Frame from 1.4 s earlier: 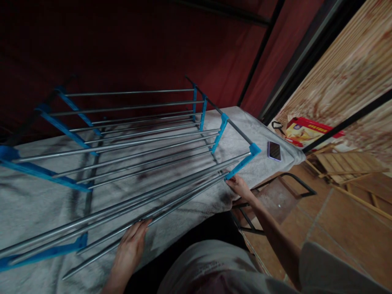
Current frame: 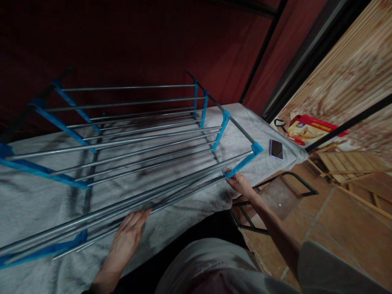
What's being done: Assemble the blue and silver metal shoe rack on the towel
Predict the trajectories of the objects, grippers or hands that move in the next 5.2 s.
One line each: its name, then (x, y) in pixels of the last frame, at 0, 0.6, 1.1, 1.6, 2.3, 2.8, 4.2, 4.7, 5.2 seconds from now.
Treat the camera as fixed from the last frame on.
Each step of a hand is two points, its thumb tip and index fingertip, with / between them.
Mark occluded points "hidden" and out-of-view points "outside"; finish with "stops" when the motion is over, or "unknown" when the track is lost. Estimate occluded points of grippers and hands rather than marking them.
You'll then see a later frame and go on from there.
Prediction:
blue and silver shoe rack: (144, 154) (144, 152) (143, 154) (143, 153) (146, 153) (160, 153) stops
silver metal rod: (150, 212) (156, 211) (158, 213) (157, 214) (159, 211) (173, 208) (174, 206) stops
left hand: (141, 224)/(153, 211) (144, 223)/(156, 212) (145, 224)/(157, 212) (146, 225)/(157, 212) (147, 224)/(157, 212) (149, 231)/(159, 212) (154, 225)/(159, 212) (154, 224)/(160, 212) (72, 254)/(68, 252)
right hand: (227, 180)/(227, 176) (230, 180)/(228, 176) (230, 181)/(227, 176) (230, 181)/(227, 175) (231, 182)/(227, 175) (226, 192)/(224, 189) unknown

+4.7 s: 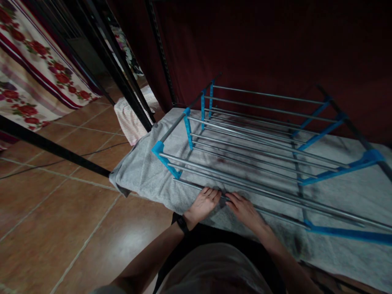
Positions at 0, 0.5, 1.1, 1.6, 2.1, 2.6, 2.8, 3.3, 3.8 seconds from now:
left hand: (215, 200)/(222, 195) (176, 178)/(173, 175) (178, 176)/(174, 181) (177, 182)/(179, 178) (179, 182)/(178, 179) stops
right hand: (229, 201)/(225, 196) (228, 201)/(223, 195) (229, 202)/(224, 195) (231, 203)/(224, 195) (219, 198)/(206, 188) (221, 196)/(208, 185) (223, 198)/(208, 187) (222, 198)/(209, 187) (219, 197)/(209, 187)

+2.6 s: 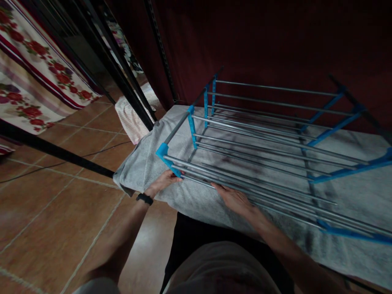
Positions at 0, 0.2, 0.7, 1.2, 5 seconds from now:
left hand: (184, 180)/(182, 179) (183, 180)/(182, 180) (183, 180)/(182, 178) (185, 180)/(184, 179) (217, 191)/(215, 186)
right hand: (226, 195)/(213, 184) (228, 197)/(212, 186) (227, 197)/(213, 187) (224, 196)/(214, 186) (281, 191)/(274, 180)

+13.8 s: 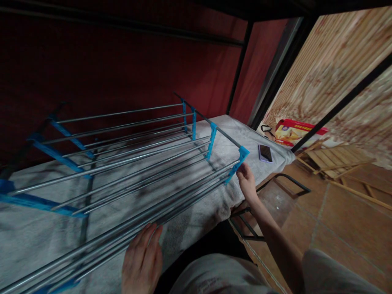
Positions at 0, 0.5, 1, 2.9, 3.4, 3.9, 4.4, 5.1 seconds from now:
blue and silver shoe rack: (150, 165) (148, 165) (148, 165) (152, 169) (152, 169) (141, 168) stops
left hand: (156, 243)/(161, 228) (177, 207)/(180, 198) (176, 207)/(182, 197) (168, 244)/(179, 224) outside (59, 212)/(60, 202) (58, 210)/(63, 206) (61, 207)/(69, 205)
right hand: (237, 173)/(237, 163) (235, 172)/(235, 164) (233, 171)/(234, 163) (240, 172)/(241, 163) (140, 196)/(127, 198) unknown

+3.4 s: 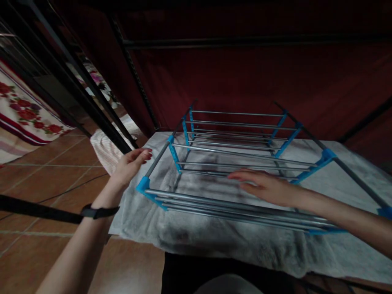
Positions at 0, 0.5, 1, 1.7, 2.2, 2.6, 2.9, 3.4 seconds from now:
blue and silver shoe rack: (233, 165) (227, 159) (226, 157) (227, 158) stops
silver metal rod: (229, 172) (228, 168) (227, 165) (229, 164) (229, 173) stops
left hand: (149, 151)/(151, 152) (180, 162)/(180, 156) (179, 161)/(180, 159) (181, 160)/(182, 160) (181, 173)/(182, 162) (183, 170)/(184, 167) stops

